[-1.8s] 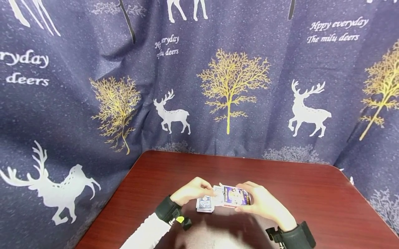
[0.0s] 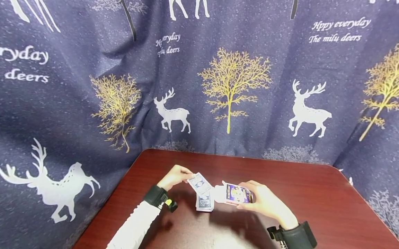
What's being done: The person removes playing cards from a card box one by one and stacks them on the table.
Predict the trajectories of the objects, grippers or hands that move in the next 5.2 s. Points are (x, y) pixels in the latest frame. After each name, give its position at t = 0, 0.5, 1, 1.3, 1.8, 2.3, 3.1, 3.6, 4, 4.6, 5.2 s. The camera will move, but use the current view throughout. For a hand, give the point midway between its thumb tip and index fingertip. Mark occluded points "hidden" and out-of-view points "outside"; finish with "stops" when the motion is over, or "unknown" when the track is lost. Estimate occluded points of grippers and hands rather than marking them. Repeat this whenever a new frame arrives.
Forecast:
blue-backed playing card: (199, 184) (202, 195) (206, 196) (206, 195) (205, 201) stops
blue-backed playing card: hidden hidden hidden hidden hidden hidden hidden (217, 193) (212, 192) (203, 186) (198, 192)
left hand: (194, 178) (200, 184) (205, 187) (205, 187) (203, 186) (218, 188) (217, 203) (212, 198) (204, 194) (195, 183) (194, 184)

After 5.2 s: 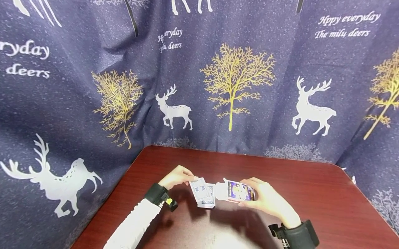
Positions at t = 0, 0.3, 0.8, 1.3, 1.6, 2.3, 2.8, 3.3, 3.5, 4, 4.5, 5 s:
blue-backed playing card: (199, 190) (203, 193) (206, 194) (206, 193) (206, 193) (206, 199) stops
left hand: (196, 181) (200, 184) (203, 185) (204, 185) (204, 185) (215, 186) (221, 196) (222, 198) (221, 197) (215, 195) (210, 193) (201, 190)

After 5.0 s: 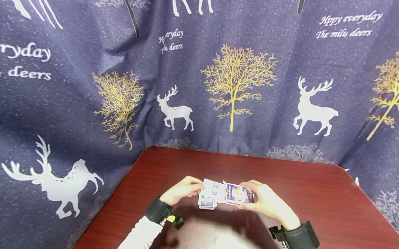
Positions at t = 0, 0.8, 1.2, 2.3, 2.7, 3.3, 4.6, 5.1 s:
blue-backed playing card: (214, 190) (201, 187) (201, 191) (210, 191) (209, 190) (206, 200) stops
left hand: (202, 191) (195, 183) (195, 184) (204, 185) (205, 185) (206, 181) (223, 200) (223, 201)

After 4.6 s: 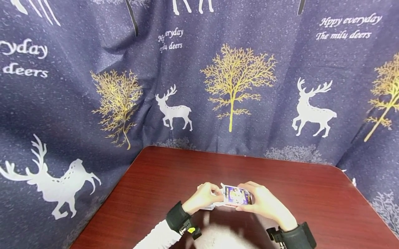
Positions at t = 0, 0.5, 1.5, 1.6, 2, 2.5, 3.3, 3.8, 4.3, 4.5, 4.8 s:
blue-backed playing card: hidden hidden (214, 190) (213, 188) (206, 187) (196, 195) (205, 196) (205, 197) (205, 201) stops
left hand: (222, 200) (222, 201) (204, 189) (202, 187) (197, 180) (195, 182) (203, 185) (202, 184) (215, 191) (215, 194) (218, 197)

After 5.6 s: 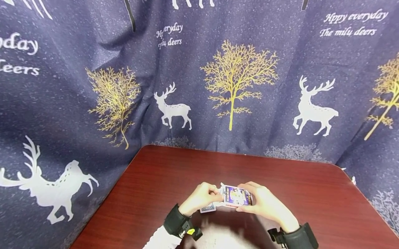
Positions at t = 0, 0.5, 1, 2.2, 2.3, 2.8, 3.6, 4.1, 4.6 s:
purple card box: (238, 196) (239, 195) (239, 195) (245, 191) stops
blue-backed playing card: hidden hidden (219, 191) (213, 182) (211, 182) (208, 190) (206, 199) stops
right hand: (237, 200) (238, 200) (238, 199) (244, 195) stops

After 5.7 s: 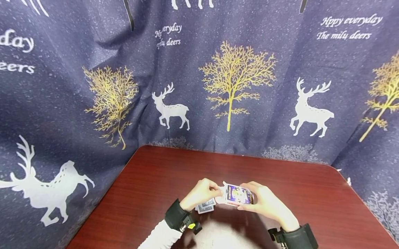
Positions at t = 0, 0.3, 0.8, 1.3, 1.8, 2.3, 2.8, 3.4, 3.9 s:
blue-backed playing card: hidden hidden (222, 194) (220, 192) (217, 190) (209, 187) (199, 191) (202, 198) (203, 198)
left hand: (221, 195) (221, 198) (221, 199) (214, 195) (205, 190) (197, 184) (191, 185) (196, 189) (196, 188)

